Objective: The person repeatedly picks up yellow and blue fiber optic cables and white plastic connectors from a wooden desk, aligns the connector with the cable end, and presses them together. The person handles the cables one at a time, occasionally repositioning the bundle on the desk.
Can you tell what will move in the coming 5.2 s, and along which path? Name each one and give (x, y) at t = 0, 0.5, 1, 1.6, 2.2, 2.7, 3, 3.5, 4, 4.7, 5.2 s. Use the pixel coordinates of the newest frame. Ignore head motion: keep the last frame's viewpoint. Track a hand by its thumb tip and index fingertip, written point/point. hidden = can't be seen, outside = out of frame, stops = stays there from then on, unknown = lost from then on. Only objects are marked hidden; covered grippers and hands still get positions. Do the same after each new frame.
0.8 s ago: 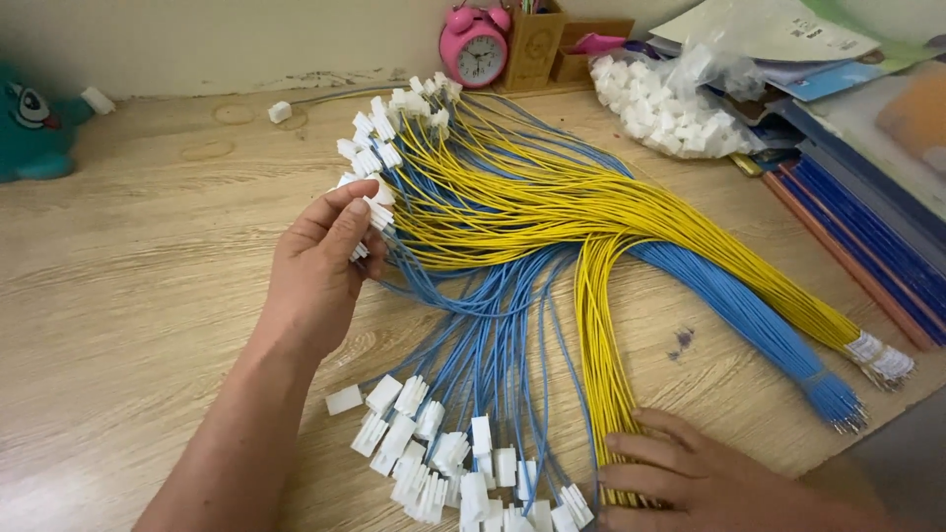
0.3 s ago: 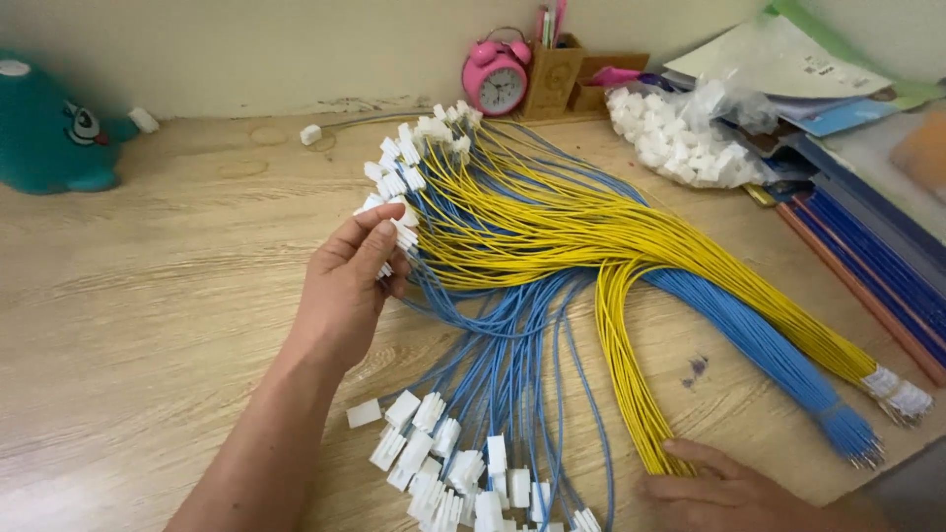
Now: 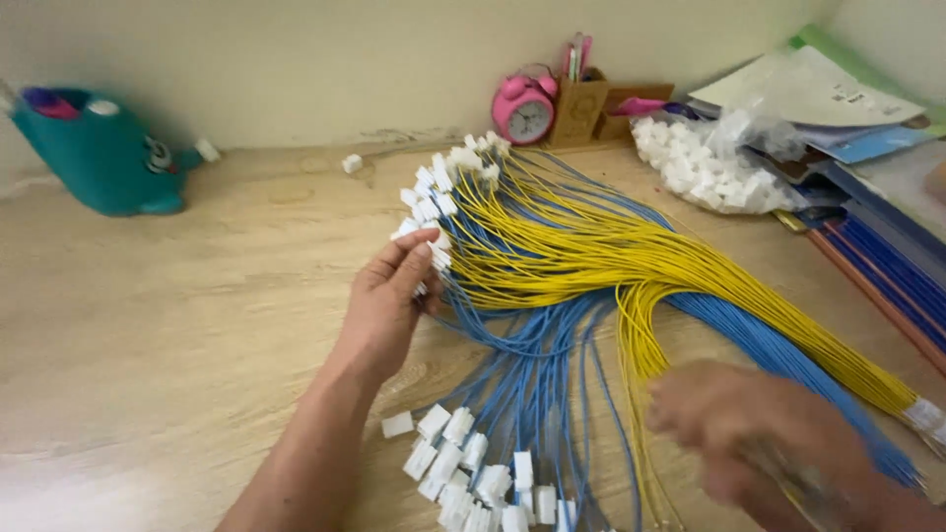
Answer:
bunch of yellow cables with bare metal terminals: (645, 359) (577, 376) (597, 369) (563, 438) (571, 396) (576, 384) (604, 332) stops
single yellow cable with metal terminal: hidden hidden hidden hidden hidden hidden hidden (607, 353) (597, 234) (575, 241) (569, 185)
right hand: (697, 471)/(703, 475) (444, 515)/(463, 466) (471, 521)/(491, 467) outside/(496, 420) (599, 330)/(601, 334) (624, 289)/(610, 290) (606, 344)/(613, 332) (603, 345)/(598, 346) (605, 250)/(588, 263) (583, 266)/(583, 251) (586, 197)/(579, 207)

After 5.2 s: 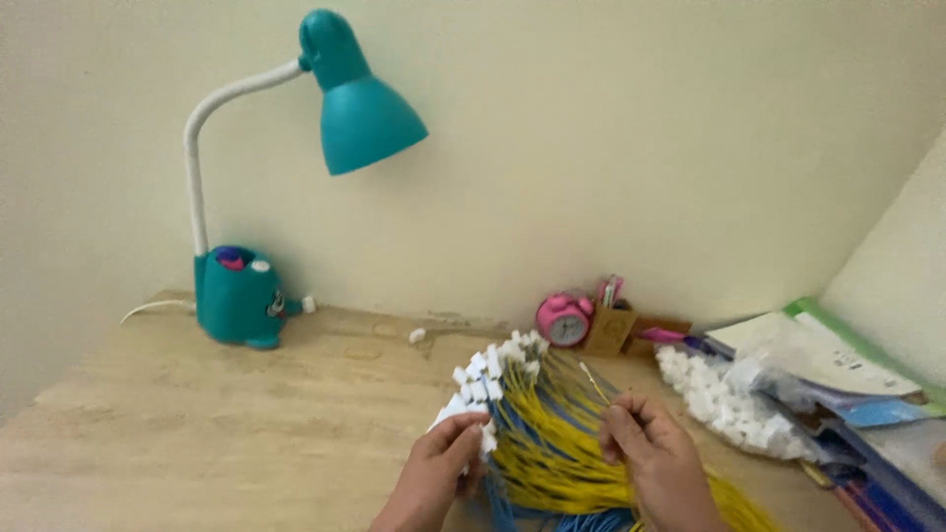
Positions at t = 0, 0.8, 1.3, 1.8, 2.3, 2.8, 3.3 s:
single yellow cable with metal terminal: (603, 396) (597, 406) (560, 414) (568, 411) (571, 409) (571, 412) (565, 421)
right hand: (618, 409)/(611, 417) (608, 411)/(586, 408) (566, 426)/(561, 423) (571, 427)/(569, 426) (576, 421)/(570, 426) (577, 423)/(574, 428) (572, 417)/(553, 424)

